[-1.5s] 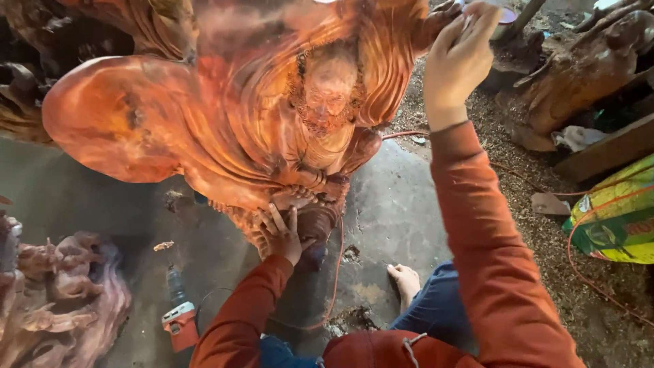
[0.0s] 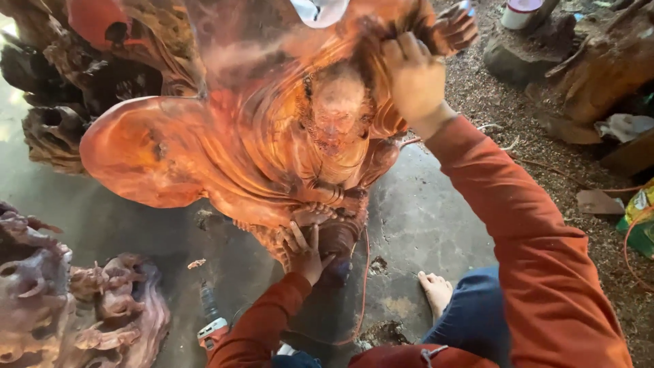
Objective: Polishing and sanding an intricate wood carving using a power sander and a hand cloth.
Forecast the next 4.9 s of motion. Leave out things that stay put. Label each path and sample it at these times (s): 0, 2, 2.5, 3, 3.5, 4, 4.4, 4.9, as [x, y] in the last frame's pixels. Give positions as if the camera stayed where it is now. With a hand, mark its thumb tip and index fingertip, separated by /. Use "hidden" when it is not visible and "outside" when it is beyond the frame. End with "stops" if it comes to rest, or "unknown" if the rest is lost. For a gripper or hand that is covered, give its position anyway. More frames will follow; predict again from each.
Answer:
right hand: [391, 40]/[390, 37] outside outside [379, 4]/[399, 1] outside [374, 2]/outside outside outside

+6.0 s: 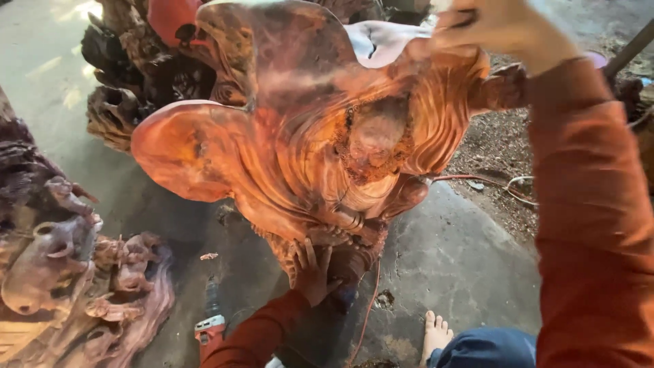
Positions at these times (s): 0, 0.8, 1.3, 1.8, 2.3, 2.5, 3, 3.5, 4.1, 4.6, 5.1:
small folded piece of sandpaper: hidden hidden hidden hidden [402, 174] [413, 153] [440, 104] [465, 59] hidden hidden hidden
left hand: [341, 282]/[329, 247] [342, 282]/[328, 247] [340, 284]/[327, 250] [347, 283]/[335, 243] [435, 175]/[422, 149] [447, 105]/[442, 90] [456, 71]/[452, 51] [454, 72]/[455, 53] [473, 52]/[476, 37] [460, 79]/[450, 75] [482, 60]/[487, 43]
right hand: [443, 44]/[477, 22] [506, 55]/[509, 48] [480, 60]/[498, 59] [567, 108]/[575, 107] [410, 191]/[424, 157] [490, 134]/[511, 116] [455, 112]/[503, 75] [445, 121]/[496, 81] [441, 123]/[491, 85] [442, 123]/[495, 82] [481, 116]/[497, 83]

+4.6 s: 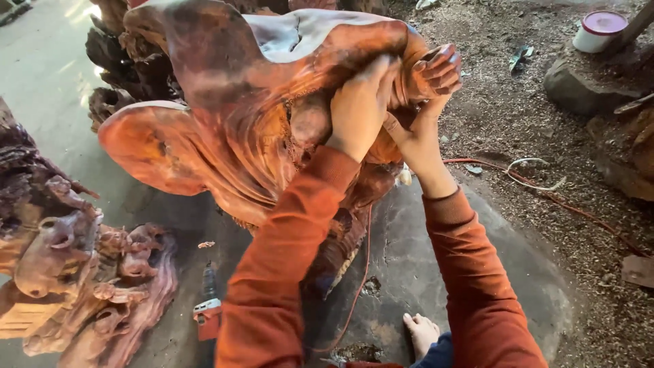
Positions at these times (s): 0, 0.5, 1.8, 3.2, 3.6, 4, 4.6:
small folded piece of sandpaper: hidden hidden [388, 61] [407, 55] [403, 65] [382, 105] [353, 164]
left hand: [392, 72]/[383, 68] [412, 50]/[413, 33] [395, 66]/[382, 64] [402, 70]/[393, 52] [399, 76]/[393, 66] [404, 106]/[381, 92] [362, 167]/[360, 157]
right hand: [386, 116]/[431, 71] [415, 109]/[435, 73] [421, 107]/[443, 73] [441, 102]/[427, 70] [437, 103]/[424, 74] [438, 107]/[428, 84] [358, 183]/[372, 146]

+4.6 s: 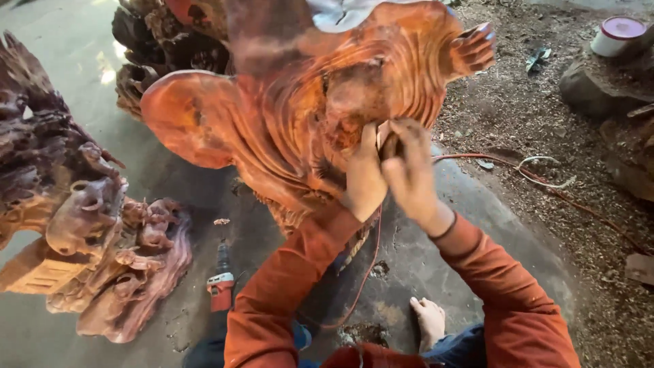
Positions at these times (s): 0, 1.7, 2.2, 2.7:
left hand: [393, 138]/[389, 129] [350, 206]/[318, 179] [346, 209]/[318, 184] [345, 209]/[320, 187]
right hand: [387, 154]/[405, 117] [267, 53]/[273, 67] [254, 65]/[261, 78] [249, 49]/[258, 49]

